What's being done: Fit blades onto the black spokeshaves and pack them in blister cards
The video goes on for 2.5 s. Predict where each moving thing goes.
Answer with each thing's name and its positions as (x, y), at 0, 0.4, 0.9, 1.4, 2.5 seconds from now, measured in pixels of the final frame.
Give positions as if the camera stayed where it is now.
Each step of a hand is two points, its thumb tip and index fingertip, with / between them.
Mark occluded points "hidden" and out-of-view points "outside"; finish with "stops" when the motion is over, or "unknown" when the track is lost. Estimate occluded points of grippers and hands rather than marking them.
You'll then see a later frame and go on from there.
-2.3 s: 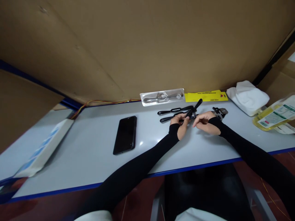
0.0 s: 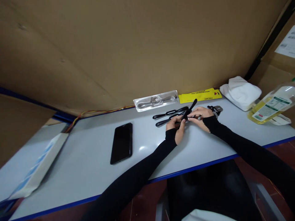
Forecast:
black spokeshave: (187, 114) (186, 113) (186, 113) (192, 117) (171, 111)
left hand: (186, 118)/(185, 117) (186, 119)/(185, 117) (185, 118)/(184, 117) (188, 120)/(190, 115) (167, 115)/(169, 113)
right hand: (189, 118)/(189, 120) (188, 119)/(188, 114) (185, 120)/(190, 113) (190, 118)/(190, 117) (207, 115)/(210, 114)

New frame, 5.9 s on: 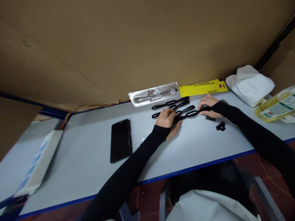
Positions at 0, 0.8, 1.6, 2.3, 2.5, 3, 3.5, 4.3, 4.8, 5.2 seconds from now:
black spokeshave: (192, 114) (183, 120) (186, 115) (188, 119) (188, 119) (187, 121) (189, 121) stops
steel spokeshave blade: hidden (214, 109) (189, 113) (191, 119) (192, 119) (189, 120) (191, 121) (193, 121) (193, 122) (193, 119)
black cap plate: hidden hidden hidden hidden hidden hidden (219, 112) (215, 111) (209, 113) (200, 116)
left hand: (180, 122)/(178, 115) (188, 120)/(182, 121) (197, 120)/(186, 113) (189, 114)/(188, 117) (190, 114)/(189, 117) (189, 114)/(186, 117) (191, 116)/(188, 120) (192, 117)/(190, 115) stops
right hand: (199, 114)/(199, 111) (209, 120)/(207, 111) (189, 112)/(193, 114) (190, 117)/(189, 118) (190, 117)/(190, 118) (207, 105)/(204, 103) (218, 115)/(215, 112) (214, 110)/(212, 110) (204, 112)/(208, 106) (199, 117)/(198, 110)

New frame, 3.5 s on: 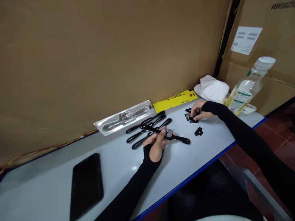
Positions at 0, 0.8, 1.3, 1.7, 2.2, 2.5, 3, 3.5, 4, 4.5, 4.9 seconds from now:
black spokeshave: (167, 134) (169, 134) (168, 134) (168, 133) (173, 136) (173, 137) (174, 140) (175, 141) (175, 140) stops
steel spokeshave blade: (169, 133) (170, 133) (170, 134) (169, 132) (174, 134) (173, 136) (174, 139) (175, 140) (175, 139) stops
black cap plate: (192, 117) (188, 118) (180, 122) (169, 128) (172, 131) (175, 132) (177, 134) (177, 134) (177, 134) (177, 134) (174, 124)
left hand: (166, 128)/(166, 134) (166, 129)/(167, 128) (167, 129)/(167, 128) (167, 129)/(167, 127) (170, 130)/(172, 128) (170, 131)/(173, 132) (171, 134)/(175, 131) (174, 136)/(177, 132) (173, 135)/(176, 131) (173, 134)/(175, 131) (171, 133)/(174, 129)
right hand: (195, 120)/(192, 118) (190, 117)/(188, 116) (178, 122)/(182, 114) (173, 128)/(172, 121) (171, 132)/(172, 128) (176, 134)/(173, 130) (177, 135)/(174, 131) (179, 130)/(175, 128) (177, 123)/(177, 121) (179, 122)/(181, 122) (177, 119)/(179, 120)

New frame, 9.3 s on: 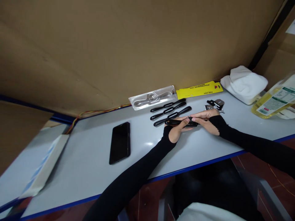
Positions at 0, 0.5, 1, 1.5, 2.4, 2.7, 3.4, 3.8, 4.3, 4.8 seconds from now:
right hand: (192, 119)/(189, 117) (191, 119)/(188, 117) (192, 118)/(189, 118) (199, 109)/(196, 109) (194, 115)/(193, 115) (191, 118)/(188, 120) (190, 120)/(189, 120) (191, 124)/(196, 124) (197, 125)/(188, 118) (197, 124)/(194, 124)

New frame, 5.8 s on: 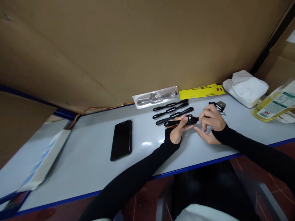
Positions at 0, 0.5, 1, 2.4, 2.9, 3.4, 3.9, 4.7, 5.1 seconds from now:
left hand: (189, 116)/(187, 115) (187, 117)/(186, 116) (187, 117)/(187, 115) (186, 117)/(186, 115) (187, 116)/(187, 115) (186, 116)/(186, 115) (186, 117)/(187, 116) (191, 120)/(192, 119) (191, 120)/(191, 118)
right hand: (195, 127)/(200, 129) (194, 126)/(195, 121) (194, 126)/(198, 123) (194, 126)/(197, 123) (195, 126)/(193, 119) (195, 125)/(199, 125) (194, 124)/(194, 119) (196, 121)/(194, 115) (195, 123)/(191, 119)

